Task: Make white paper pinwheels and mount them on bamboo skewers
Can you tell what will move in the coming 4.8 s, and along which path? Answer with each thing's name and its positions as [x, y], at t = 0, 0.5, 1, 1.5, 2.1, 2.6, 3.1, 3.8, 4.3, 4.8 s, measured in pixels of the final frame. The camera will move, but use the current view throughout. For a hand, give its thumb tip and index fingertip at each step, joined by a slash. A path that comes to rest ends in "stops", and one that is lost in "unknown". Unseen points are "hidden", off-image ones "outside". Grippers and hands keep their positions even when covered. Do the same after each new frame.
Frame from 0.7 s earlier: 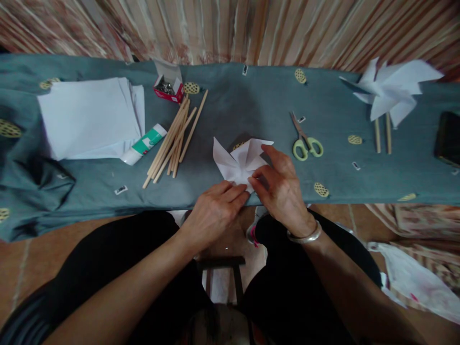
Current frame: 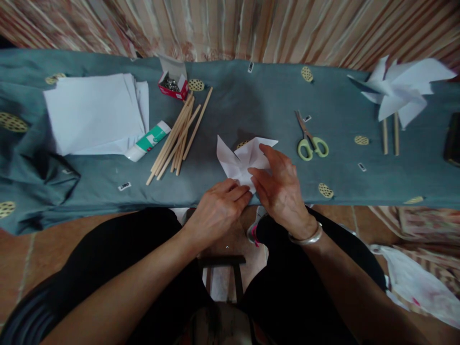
left hand: [247, 201]/[247, 199] [246, 202]/[246, 200] [220, 177]/[228, 170] [212, 198]/[223, 173] [234, 158]/[237, 140] [240, 158]/[242, 143] [243, 156]/[242, 140] [237, 162]/[238, 142] [236, 157]/[240, 142] [215, 158]/[223, 156]

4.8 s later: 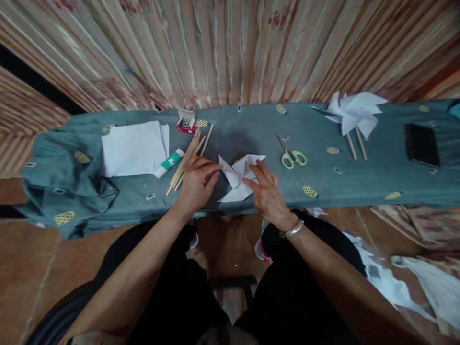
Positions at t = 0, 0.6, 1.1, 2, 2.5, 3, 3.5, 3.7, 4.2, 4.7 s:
white paper pinwheel: [240, 178] [240, 178] [244, 174] [231, 172] [229, 168] [230, 169] [226, 168] [172, 139] [94, 124] [78, 119]
left hand: [218, 170]/[224, 169] [219, 178]/[225, 177] [223, 178]/[217, 165] [234, 179]/[228, 172] [231, 175]/[223, 167] [231, 177]/[224, 167] [226, 173]/[219, 164] [181, 145]/[173, 137] [103, 128]/[91, 119] [86, 122]/[73, 114]
right hand: [256, 188]/[241, 182] [257, 189]/[240, 181] [261, 185]/[245, 175] [262, 180]/[261, 154] [236, 183]/[252, 154] [236, 181]/[246, 158] [233, 186]/[242, 161] [240, 180]/[247, 162] [210, 158]/[206, 157] [182, 123]/[181, 125]

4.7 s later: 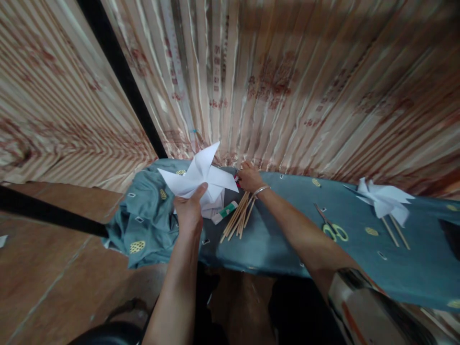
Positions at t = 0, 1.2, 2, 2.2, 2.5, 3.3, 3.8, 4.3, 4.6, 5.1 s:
white paper pinwheel: [203, 179] [208, 182] [240, 189] [249, 189] [257, 191] [277, 203] [298, 215] stops
metal thumbtack: hidden hidden hidden hidden [280, 222] [313, 218] [300, 226] stops
left hand: [209, 183]/[199, 175] [213, 185]/[205, 180] [246, 192]/[238, 183] [255, 192]/[246, 182] [264, 194]/[253, 186] [280, 207]/[274, 203] [304, 223]/[297, 216] stops
right hand: [241, 179]/[238, 179] [242, 180]/[239, 182] [283, 219]/[278, 220] [282, 222]/[277, 222] [281, 222]/[280, 222] [312, 220]/[310, 222] [306, 229]/[302, 230] stops

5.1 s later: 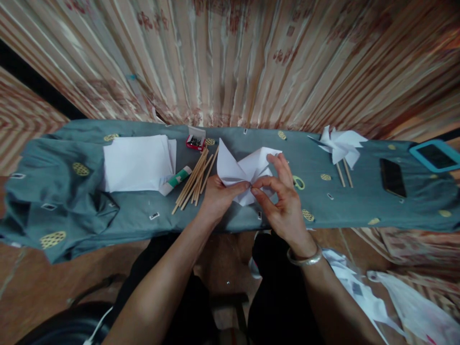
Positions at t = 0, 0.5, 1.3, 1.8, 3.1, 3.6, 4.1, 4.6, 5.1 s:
right hand: [254, 190]/[252, 191] [254, 190]/[252, 192] [251, 188]/[251, 190] [249, 188]/[251, 187] [247, 191]/[270, 159] [246, 188]/[268, 160] [247, 187]/[267, 159] [246, 188]/[266, 159] [246, 188]/[262, 162]

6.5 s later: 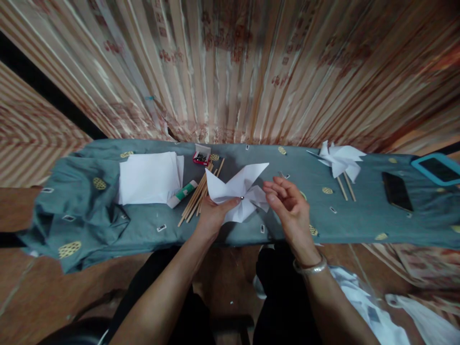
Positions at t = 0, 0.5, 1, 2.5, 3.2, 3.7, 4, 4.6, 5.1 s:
white paper pinwheel: [241, 195] [246, 205] [246, 207] [260, 214] [274, 226] [278, 231] stops
metal thumbtack: [242, 197] [247, 209] [247, 213] hidden hidden hidden hidden hidden hidden
bamboo skewer: hidden hidden hidden [209, 189] [244, 222] [246, 223] stops
left hand: [244, 199]/[236, 191] [248, 210]/[242, 203] [248, 214]/[244, 207] [215, 184]/[218, 183] [251, 221]/[249, 229] [255, 225]/[257, 225] stops
right hand: [263, 196]/[270, 180] [248, 211]/[250, 212] [247, 213]/[250, 213] [265, 220]/[265, 222] [292, 230]/[286, 219] [298, 234]/[287, 222] [296, 229]/[284, 220] stops

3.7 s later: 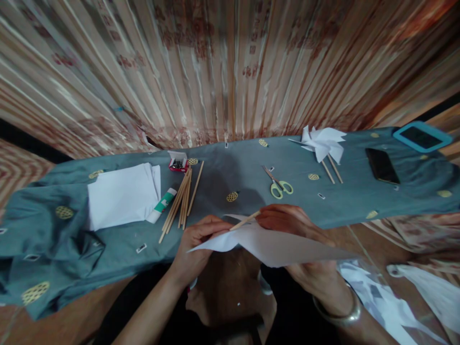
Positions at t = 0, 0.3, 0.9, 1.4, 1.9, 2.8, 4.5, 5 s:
white paper pinwheel: [252, 241] [252, 240] [252, 240] [253, 240] [254, 240] [250, 221] [259, 258] [266, 263]
bamboo skewer: [224, 233] [225, 232] [225, 233] [226, 232] [226, 233] [225, 230] [206, 251] [213, 259]
left hand: [232, 234]/[236, 233] [230, 234]/[237, 230] [232, 235]/[237, 230] [231, 233]/[237, 230] [230, 234]/[238, 229] [229, 231]/[228, 250] [211, 258]/[228, 246] [216, 266]/[231, 255]
right hand: [273, 240]/[260, 228] [271, 235]/[258, 226] [271, 233]/[260, 227] [272, 233]/[261, 227] [271, 234]/[261, 227] [258, 220]/[255, 219] [268, 255]/[254, 234] unknown

